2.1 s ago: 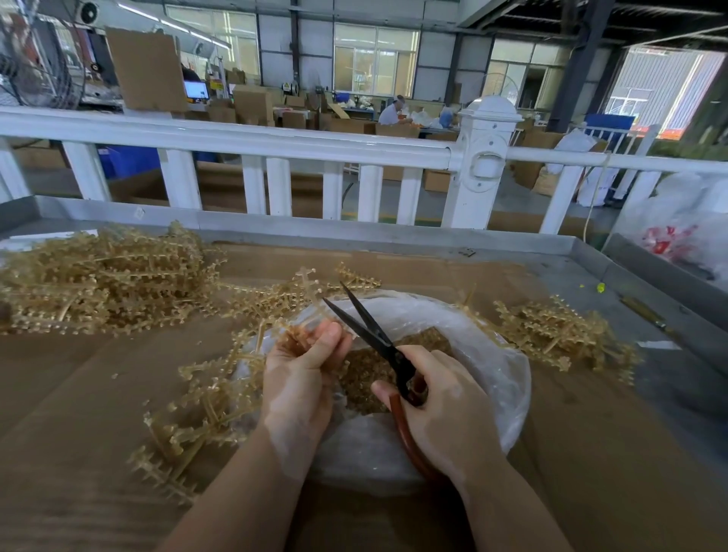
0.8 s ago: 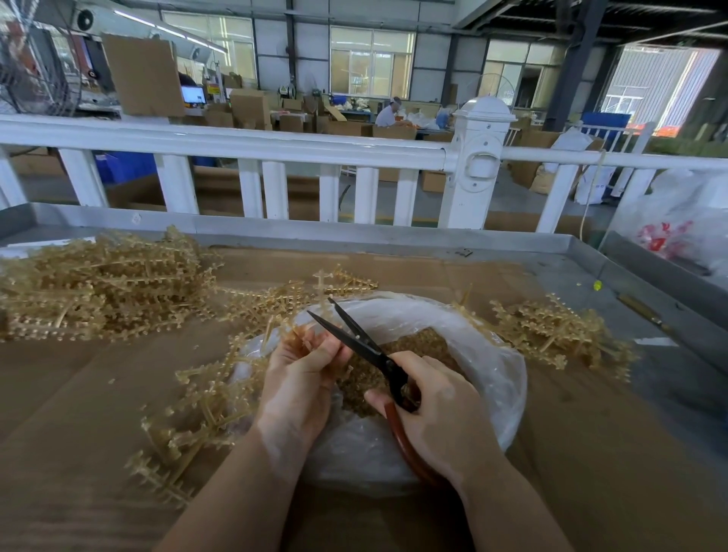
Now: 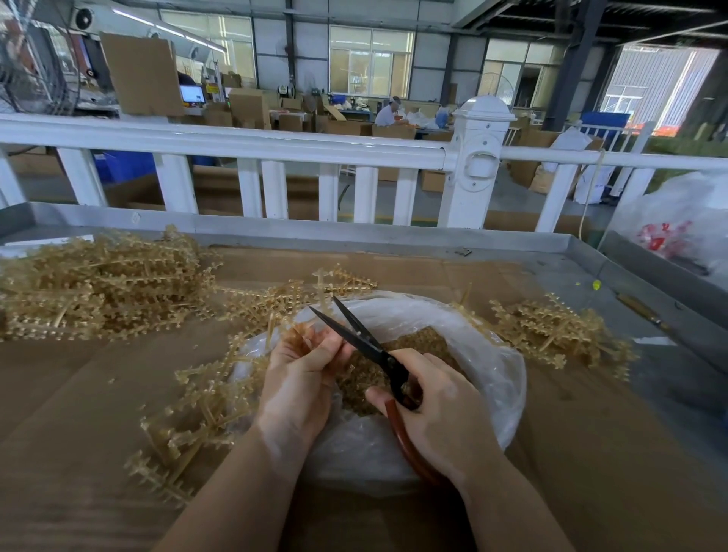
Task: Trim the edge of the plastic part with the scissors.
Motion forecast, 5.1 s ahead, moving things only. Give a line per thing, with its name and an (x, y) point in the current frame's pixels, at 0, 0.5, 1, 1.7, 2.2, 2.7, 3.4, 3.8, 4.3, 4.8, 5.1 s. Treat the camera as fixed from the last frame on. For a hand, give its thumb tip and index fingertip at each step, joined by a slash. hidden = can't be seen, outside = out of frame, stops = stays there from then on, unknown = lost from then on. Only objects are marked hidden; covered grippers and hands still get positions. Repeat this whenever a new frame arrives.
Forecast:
translucent amber plastic sprue with small parts: (315, 327) (312, 326) (312, 327) (316, 326) (312, 324) (315, 327) (316, 326) (324, 329) (324, 330) (330, 336) (328, 325)
left hand: (342, 337)/(337, 329) (336, 337)/(324, 333) (338, 337)/(323, 331) (342, 338)/(331, 333) (330, 338)/(325, 329) (338, 338)/(332, 328) (339, 339)/(334, 330) (347, 348)/(343, 337) (349, 344)/(345, 337) (331, 321)/(340, 320) (348, 341)/(337, 339)
right hand: (365, 390)/(374, 362) (366, 388)/(379, 367) (366, 390)/(376, 361) (362, 387)/(384, 377) (363, 392)/(377, 367) (366, 389)/(377, 364) (367, 391)/(377, 365) (365, 392)/(376, 367) (364, 383)/(383, 366) stops

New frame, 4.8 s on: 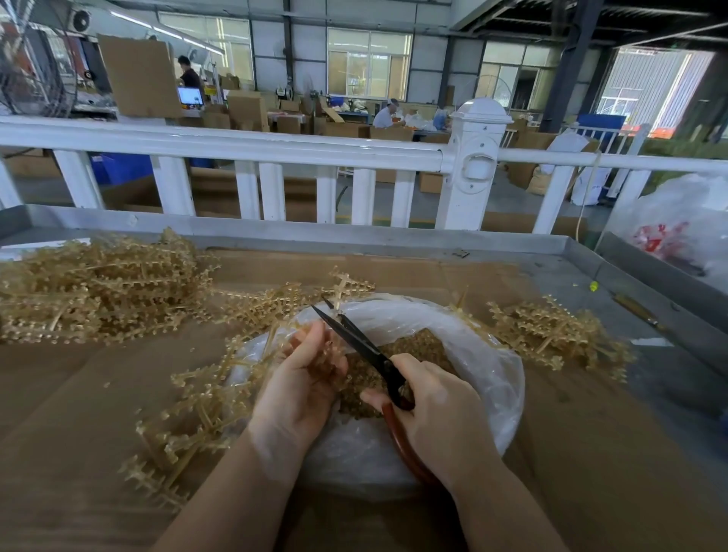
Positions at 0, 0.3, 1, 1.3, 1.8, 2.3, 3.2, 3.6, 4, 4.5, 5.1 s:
black scissors with red-brown handles: (383, 365) (388, 359) (382, 369) (383, 369) (382, 366) (384, 360) (385, 358) stops
translucent amber plastic sprue with small parts: (328, 339) (326, 327) (322, 341) (325, 340) (327, 335) (330, 335) (330, 335) (333, 337) (335, 340) (343, 339) (327, 324)
left hand: (328, 323)/(338, 322) (346, 343)/(334, 342) (329, 330)/(322, 328) (333, 332)/(334, 327) (344, 341)/(346, 337) (353, 342)/(350, 347) (354, 345)/(353, 344) (359, 349)/(361, 350) (364, 351)/(369, 353) (342, 333)/(344, 332) (338, 339)/(341, 322)
right hand: (362, 388)/(383, 373) (365, 380)/(382, 372) (358, 393)/(375, 376) (359, 395)/(375, 374) (360, 392)/(372, 371) (363, 380)/(380, 363) (368, 380)/(383, 365) (365, 374)/(381, 364) (367, 375)/(384, 354) (365, 371)/(385, 353) (376, 377)/(381, 314)

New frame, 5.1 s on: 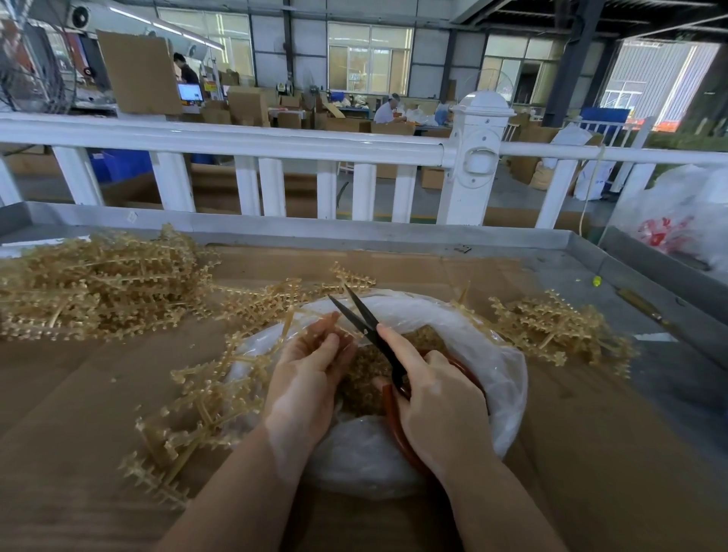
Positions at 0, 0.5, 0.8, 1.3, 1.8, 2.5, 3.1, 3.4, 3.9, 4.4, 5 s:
black scissors with red-brown handles: (390, 353) (396, 349) (389, 358) (382, 363) (379, 367) (382, 364) stops
translucent amber plastic sprue with small parts: (328, 320) (317, 313) (307, 312) (301, 311) (301, 310) (309, 307) (306, 307) (304, 307) (311, 312) (313, 313) (318, 316)
left hand: (339, 335)/(341, 318) (328, 323)/(318, 305) (344, 340)/(308, 306) (332, 337)/(299, 311) (326, 336)/(298, 312) (341, 344)/(307, 312) (331, 344)/(300, 310) (327, 344)/(297, 311) (340, 350)/(309, 311) (339, 352)/(311, 304) (337, 334)/(337, 320)
right hand: (377, 372)/(381, 309) (375, 371)/(391, 333) (368, 377)/(382, 346) (363, 391)/(376, 355) (362, 393)/(371, 359) (361, 389)/(373, 355) (362, 390)/(373, 356) (360, 390)/(370, 356) (359, 391)/(368, 357) (359, 390)/(369, 359) (360, 389)/(376, 366)

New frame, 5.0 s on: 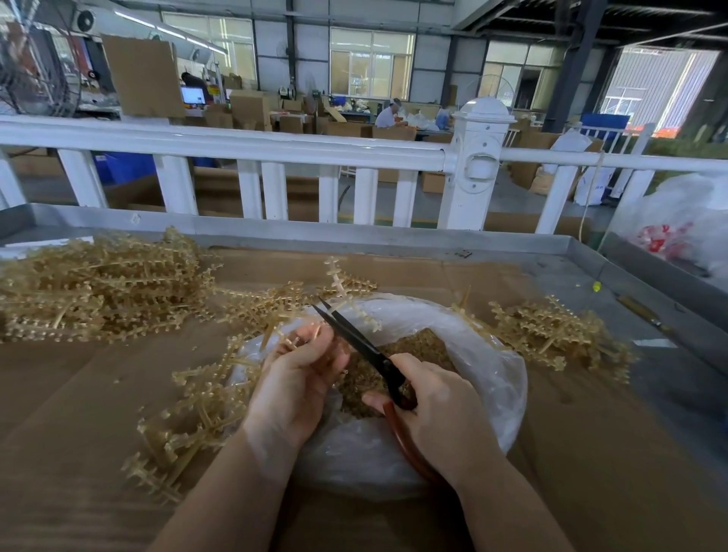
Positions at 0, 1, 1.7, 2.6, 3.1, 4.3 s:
translucent amber plastic sprue with small parts: (320, 320) (316, 319) (322, 328) (328, 329) (330, 331) (346, 338)
left hand: (338, 338)/(339, 324) (324, 332)/(319, 330) (340, 343)/(329, 337) (344, 341)/(337, 337) (346, 340)/(339, 340) (355, 347)/(353, 331)

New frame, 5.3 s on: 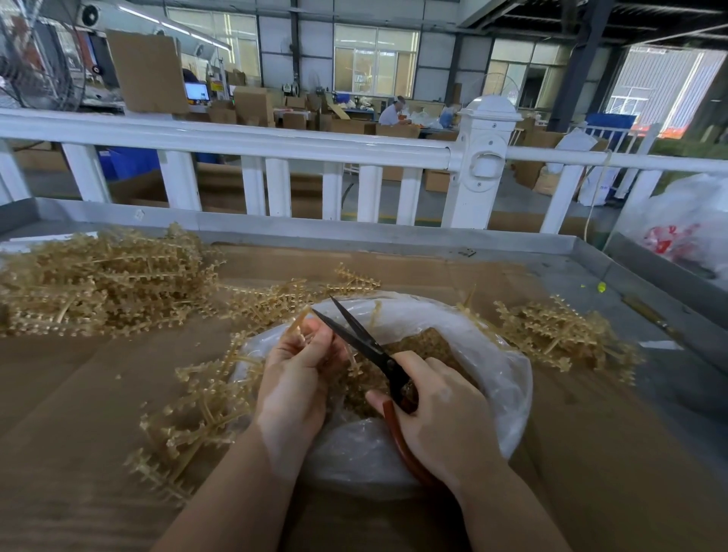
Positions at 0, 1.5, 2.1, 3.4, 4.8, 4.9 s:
translucent amber plastic sprue with small parts: (344, 345) (354, 351) (354, 348) (353, 326) (345, 318) (345, 319)
left hand: (333, 329)/(333, 330) (354, 344)/(352, 342) (352, 335)/(351, 336) (351, 342)/(336, 304) (339, 328)/(329, 306) (340, 329)/(329, 306)

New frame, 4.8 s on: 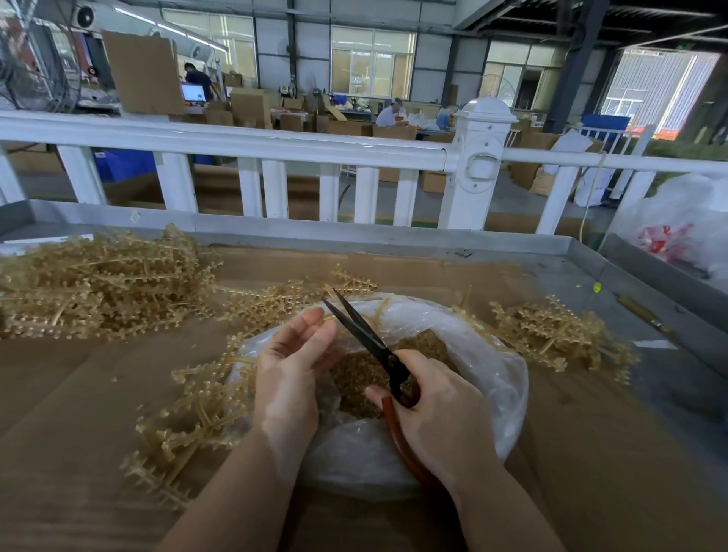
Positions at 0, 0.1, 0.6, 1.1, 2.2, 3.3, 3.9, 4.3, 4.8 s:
translucent amber plastic sprue with small parts: (341, 320) (341, 320) (333, 314) (333, 318) (335, 312) (351, 312) (353, 309) (349, 313) (350, 322)
left hand: (335, 329)/(326, 308) (337, 330)/(326, 307) (340, 342)/(315, 300) (338, 342)/(318, 300) (345, 343)/(325, 300) (354, 352)/(343, 312) (338, 332)/(329, 308) (332, 333)/(328, 317) (333, 337)/(314, 326)

